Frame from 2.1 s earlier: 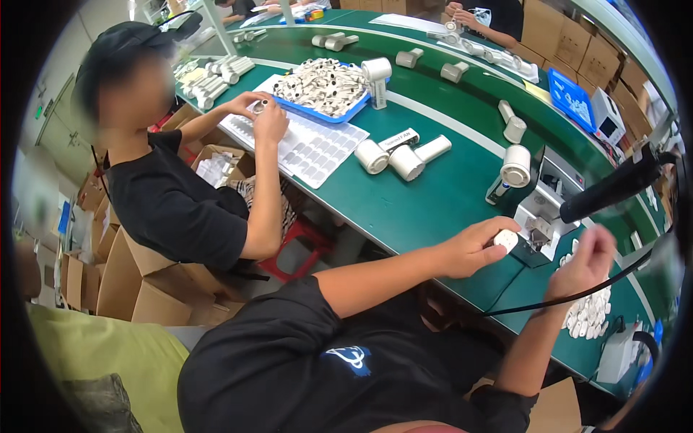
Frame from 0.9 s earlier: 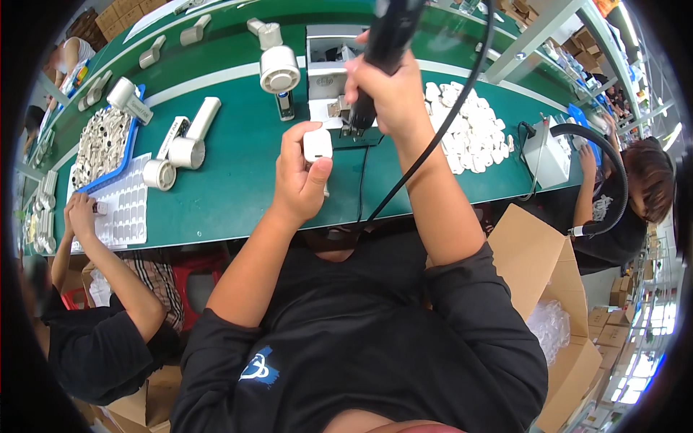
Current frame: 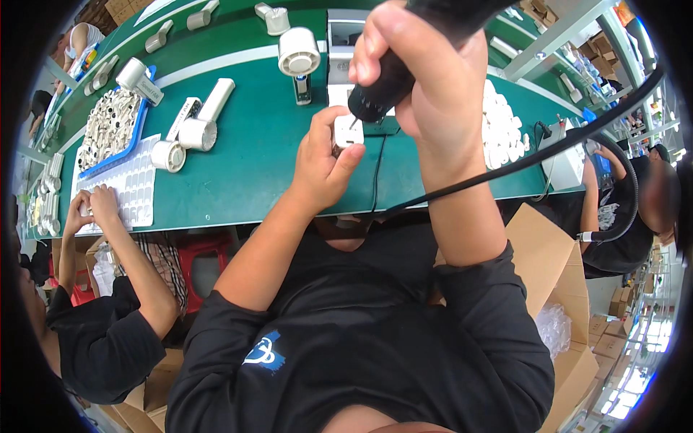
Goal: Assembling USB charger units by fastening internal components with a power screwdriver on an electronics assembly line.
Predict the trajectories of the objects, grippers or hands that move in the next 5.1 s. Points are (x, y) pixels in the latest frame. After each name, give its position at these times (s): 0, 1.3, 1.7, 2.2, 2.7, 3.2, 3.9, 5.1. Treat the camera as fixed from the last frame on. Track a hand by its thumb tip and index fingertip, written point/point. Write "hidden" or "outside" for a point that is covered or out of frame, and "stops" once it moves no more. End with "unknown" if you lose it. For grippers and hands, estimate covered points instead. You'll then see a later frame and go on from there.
black electric screwdriver: (417, 49) (436, 65) (407, 61) (423, 43) (476, 32) (475, 11) (488, 8) outside
white handheld fan: (346, 136) (347, 133) (355, 132) (363, 130) (225, 138) (237, 131) stops
white handheld fan: hidden hidden hidden hidden hidden hidden outside (295, 139)
left hand: (360, 144)/(342, 111) (366, 149)/(350, 111) (373, 148)/(356, 112) (384, 145)/(368, 108) (276, 112)/(254, 102) (248, 19)/(243, 20) outside/(196, 8) (327, 154)/(298, 126)
right hand: (384, 10)/outside (486, 0)/outside outside (441, 11)/outside (457, 26)/outside (440, 57)/(453, 10) (447, 49)/(460, 25) (442, 94)/(429, 85)

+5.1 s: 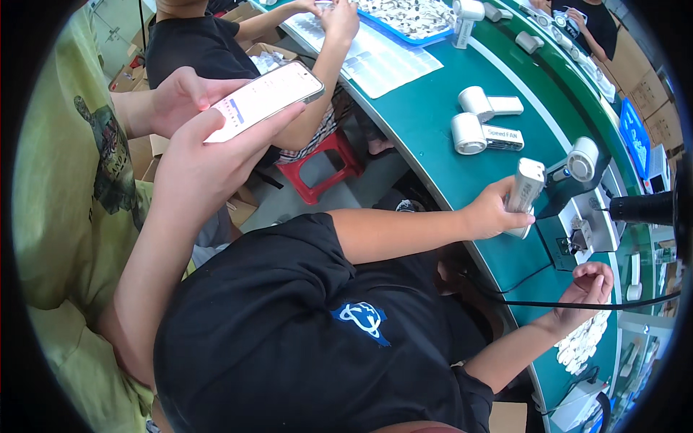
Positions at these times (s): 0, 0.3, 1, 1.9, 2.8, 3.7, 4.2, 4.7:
white handheld fan: (524, 195) (530, 193) (537, 192) (552, 211) (560, 225) (541, 225) (532, 233) (522, 238)
small white end cap: hidden hidden hidden hidden (588, 252) (568, 230) (547, 234) (539, 233)
left hand: (528, 228)/(532, 191) (533, 218)/(528, 193) (534, 212)/(536, 178) (548, 228)/(565, 202) (560, 252)/(569, 210) (539, 254)/(554, 209) (538, 252)/(561, 230) (528, 252)/(554, 228)
right hand: (603, 278)/(605, 265) (610, 296)/(613, 291) (580, 296)/(590, 292) (606, 302)/(613, 293) (589, 254)/(601, 241) (575, 235)/(574, 217) (550, 234)/(555, 221) (540, 247)/(544, 221)

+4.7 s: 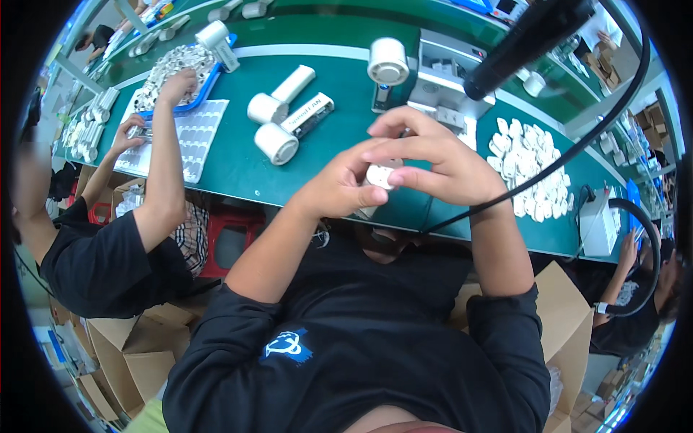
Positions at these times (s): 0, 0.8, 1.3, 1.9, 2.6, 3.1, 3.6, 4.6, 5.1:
black electric screwdriver: (525, 43) (525, 43) (525, 43) (514, 73) (517, 78) (520, 82) (517, 82) (535, 101) (490, 93)
white handheld fan: (374, 189) (373, 187) (381, 176) (385, 150) (405, 144) (406, 150) (385, 150) (401, 155) (405, 151)
small white end cap: (381, 175) (373, 173) (382, 168) (389, 144) (409, 137) (411, 144) (385, 143) (403, 150) (409, 147)
left hand: (385, 200)/(405, 147) (375, 193)/(391, 136) (391, 195)/(394, 151) (405, 167)/(399, 129) (421, 162)/(410, 126) (422, 169)/(414, 131) (400, 166)/(393, 122) (417, 176)/(409, 127) (426, 175)/(415, 126)
right hand: (394, 184)/(376, 160) (372, 161)/(363, 157) (554, 101)/(566, 87) (511, 54)/(503, 30) unknown

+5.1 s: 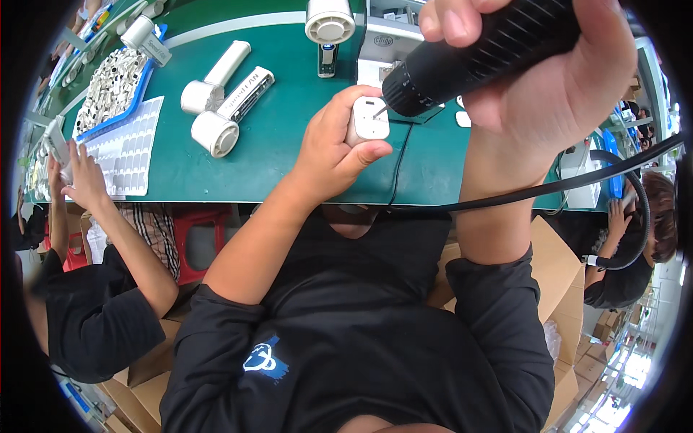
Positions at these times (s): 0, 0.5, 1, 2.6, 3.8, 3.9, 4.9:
black electric screwdriver: (493, 45) (463, 49) (464, 44) (526, 75) (512, 27) (513, 29) (463, 37)
white handheld fan: (367, 123) (369, 126) (348, 127) (372, 128) (204, 49) (203, 53) hidden
small white end cap: (370, 118) (369, 118) (348, 118) (379, 122) hidden hidden hidden
left hand: (395, 149)/(375, 93) (393, 152)/(371, 95) (368, 152)/(354, 88) (402, 157)/(385, 95) (234, 38)/(213, 37) (231, 43)/(212, 40) outside

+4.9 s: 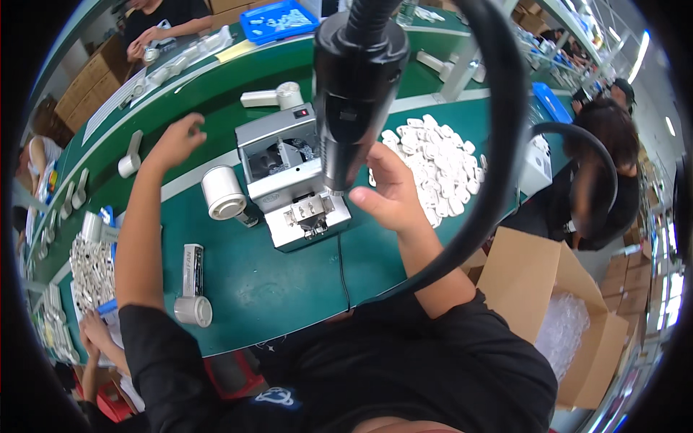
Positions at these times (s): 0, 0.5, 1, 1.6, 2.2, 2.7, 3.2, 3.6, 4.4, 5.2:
black electric screwdriver: (355, 97) (222, 110) (222, 110) (222, 110) (222, 110) (222, 110) (371, 63) (349, 101) (396, 66) (439, 82)
white handheld fan: (273, 97) (273, 97) (145, 121) (285, 322) (294, 305) (298, 303) (272, 311) (279, 310) (291, 291) (306, 282)
small white end cap: hidden hidden hidden (371, 218) (297, 296) (309, 276) (279, 274) (282, 275) (303, 252) (317, 251)
left hand: (203, 142)/(201, 121) (242, 111)/(243, 100) (125, 94)/(122, 94) (311, 286)/(290, 269) (332, 307)/(318, 257) (326, 303)/(314, 253) (291, 293)/(278, 245) (296, 296)/(281, 247) (322, 273)/(302, 235) (334, 272)/(313, 234)
right hand: (353, 194)/(352, 147) (403, 168)/(402, 153) (367, 153)/(365, 153) (377, 210)/(371, 198) (294, 292)/(284, 292) (391, 132)/(389, 93) (298, 139)/(298, 106) (290, 164)/(298, 134) (355, 121)/(333, 82) (406, 145)/(393, 94)

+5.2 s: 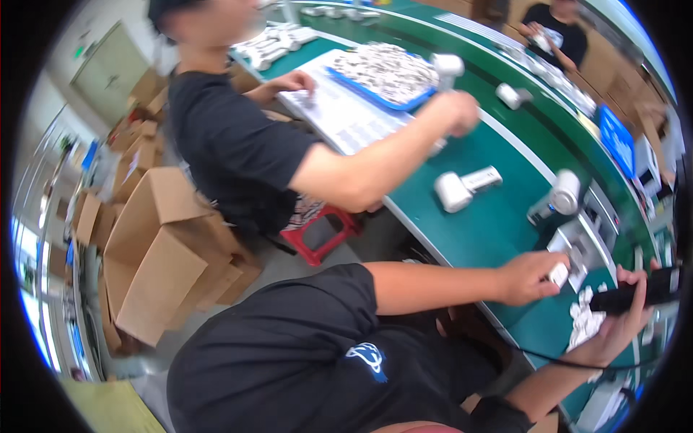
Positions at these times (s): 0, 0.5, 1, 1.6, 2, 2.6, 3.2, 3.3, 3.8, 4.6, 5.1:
black electric screwdriver: (641, 292) (631, 264) (623, 270) (617, 273) (625, 273) (587, 259) (585, 255) (593, 260) (615, 271) (626, 284) (617, 286)
white handheld fan: (556, 276) (544, 268) (553, 275) (551, 276) (547, 274) (542, 265) (542, 264) (543, 266) (547, 273) (550, 267) (469, 148)
small white end cap: (559, 274) (547, 266) (556, 275) (555, 276) (549, 273) (546, 260) (545, 259) (546, 262) (550, 273) (553, 266) (490, 150)
left hand: (556, 293)/(563, 265) (545, 284)/(554, 256) (553, 295)/(563, 263) (553, 295)/(562, 262) (549, 292)/(558, 261) (544, 278)/(555, 248) (544, 276)/(556, 247) (545, 279)/(556, 250) (550, 292)/(557, 262) (552, 283)/(560, 247) (482, 171)/(484, 140)
right hand: (642, 281)/(652, 259) (663, 234)/(664, 210) (660, 259)/(648, 238) (647, 248)/(642, 223) (659, 258)/(660, 229) (611, 229)/(618, 224) (615, 226)/(622, 221) (611, 230)/(618, 223) (665, 253)/(664, 232) (667, 271)/(668, 240) (648, 267)/(654, 249)

